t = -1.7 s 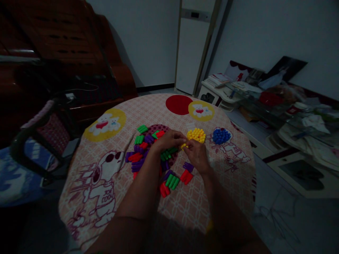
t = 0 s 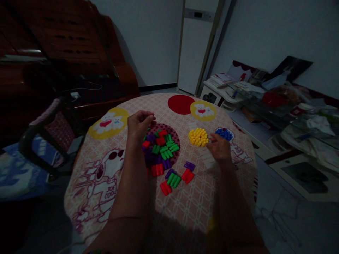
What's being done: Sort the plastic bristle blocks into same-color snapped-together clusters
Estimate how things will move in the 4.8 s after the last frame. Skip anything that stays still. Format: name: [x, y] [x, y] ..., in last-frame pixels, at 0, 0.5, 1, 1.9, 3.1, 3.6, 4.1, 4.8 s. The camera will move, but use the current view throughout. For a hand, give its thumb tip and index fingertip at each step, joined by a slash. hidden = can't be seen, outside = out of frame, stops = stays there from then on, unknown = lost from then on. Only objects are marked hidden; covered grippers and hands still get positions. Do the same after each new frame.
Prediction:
green bristle block: [166, 155] [165, 154] [200, 146] [227, 149] [241, 151] [241, 151] [241, 151] hidden
green bristle block: [160, 141] [160, 141] [160, 141] hidden [181, 133] [208, 145] [233, 152] hidden
left hand: [154, 117]/[153, 116] [127, 116]/[126, 115] [138, 116]/[138, 115] [166, 135]/[173, 132] [176, 131]/[174, 128] [205, 147]/[205, 142] [184, 132]/[184, 129] [141, 130]/[139, 123]
right hand: [206, 143]/[208, 135] [171, 158]/[164, 154] [202, 149]/[200, 146] [227, 150]/[227, 151] [211, 149]/[208, 148] [210, 149]/[209, 149] [236, 150]/[234, 153] [227, 150]/[226, 149]

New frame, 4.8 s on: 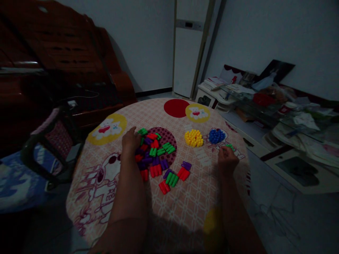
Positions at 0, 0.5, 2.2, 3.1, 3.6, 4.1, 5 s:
green bristle block: [142, 132] [145, 132] [227, 149] hidden hidden hidden hidden
green bristle block: [139, 142] [139, 142] [139, 142] [173, 136] [196, 148] [209, 147] hidden
left hand: [139, 134]/[137, 128] [144, 134]/[144, 130] [139, 130]/[138, 129] [171, 134]/[170, 132] [196, 144]/[194, 145] [199, 144]/[196, 147] [146, 128]/[144, 128]
right hand: [221, 149]/[220, 148] [215, 149]/[213, 148] [226, 149]/[227, 149] [194, 152]/[194, 145] [196, 153]/[194, 148] [217, 149]/[212, 146] [237, 152]/[233, 151]

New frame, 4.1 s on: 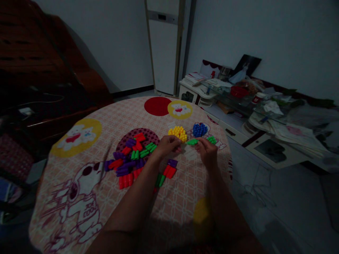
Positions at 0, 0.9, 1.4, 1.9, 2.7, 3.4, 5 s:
green bristle block: [150, 146] [150, 146] [158, 145] [167, 145] [208, 142] hidden hidden
green bristle block: [144, 153] [144, 153] [144, 153] [144, 153] [144, 153] [144, 153] [207, 131]
left hand: [183, 141]/[180, 143] [123, 131]/[122, 131] [152, 150]/[152, 147] [167, 144]/[166, 144] [171, 139]/[172, 137] [130, 133]/[130, 131] [134, 132]/[135, 130]
right hand: [200, 142]/[195, 140] [219, 143]/[216, 142] [193, 147]/[192, 149] [182, 151]/[179, 149] [206, 143]/[206, 145] [175, 151]/[173, 151] [208, 132]/[205, 131]

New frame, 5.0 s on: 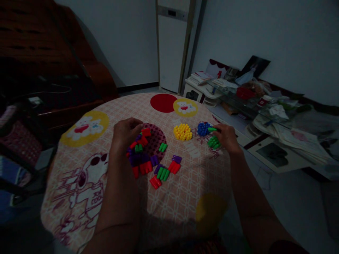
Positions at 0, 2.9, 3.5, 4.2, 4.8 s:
green bristle block: [163, 147] [163, 147] [172, 148] [184, 148] [208, 138]
left hand: [142, 126]/[142, 125] [132, 128]/[133, 126] [169, 148]/[170, 148] [189, 141]/[185, 149] [179, 139]/[178, 142]
right hand: [214, 131]/[210, 130] [215, 149]/[215, 147] [174, 155]/[172, 145] [187, 150]/[185, 151] [207, 139]/[207, 141]

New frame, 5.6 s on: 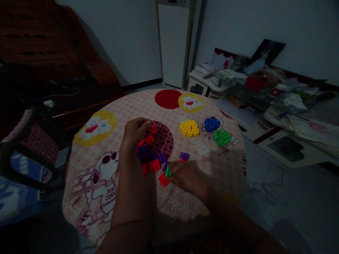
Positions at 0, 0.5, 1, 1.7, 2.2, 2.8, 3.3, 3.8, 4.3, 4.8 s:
green bristle block: [169, 171] [173, 173] [194, 163] hidden hidden hidden hidden hidden hidden hidden
red bristle block: [183, 164] [183, 164] [183, 164] [183, 164] [183, 164] [183, 164] [184, 169] [201, 153] [204, 145] [202, 144]
red bristle block: [154, 166] [154, 166] [154, 166] [154, 166] [154, 166] [154, 166] [157, 161] [157, 159] stops
left hand: [151, 122]/[151, 123] [152, 123]/[152, 123] [153, 123]/[153, 124] [145, 122]/[145, 122] [105, 115]/[109, 113] [150, 151]/[151, 147] [158, 166]/[157, 157] [159, 163]/[161, 160] [160, 163]/[161, 160] [155, 151]/[153, 146]
right hand: [168, 178]/[169, 173] [173, 177]/[175, 174] [199, 163]/[198, 164] [232, 145]/[231, 144] [237, 149]/[236, 146] [191, 163]/[189, 158] [182, 169]/[182, 162] [198, 148]/[198, 149] [204, 144]/[203, 145] [201, 145]/[202, 146]

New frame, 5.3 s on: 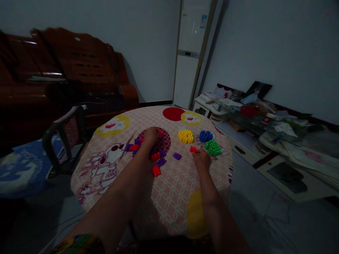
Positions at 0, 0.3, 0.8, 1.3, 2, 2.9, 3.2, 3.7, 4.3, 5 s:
red bristle block: [160, 133] [177, 138] [190, 151] [191, 150] [190, 151] [191, 151] [191, 151] hidden hidden hidden
red bristle block: [152, 140] [152, 140] [152, 140] [152, 140] [152, 140] [166, 140] [171, 140] [188, 151] stops
left hand: [159, 134]/[158, 133] [174, 138]/[176, 136] [189, 151]/[191, 150] [190, 150]/[194, 144] [185, 146]/[190, 139] [157, 140]/[153, 137] [169, 140]/[170, 137] [187, 152]/[189, 151] [184, 152]/[187, 148] [180, 147]/[184, 141]

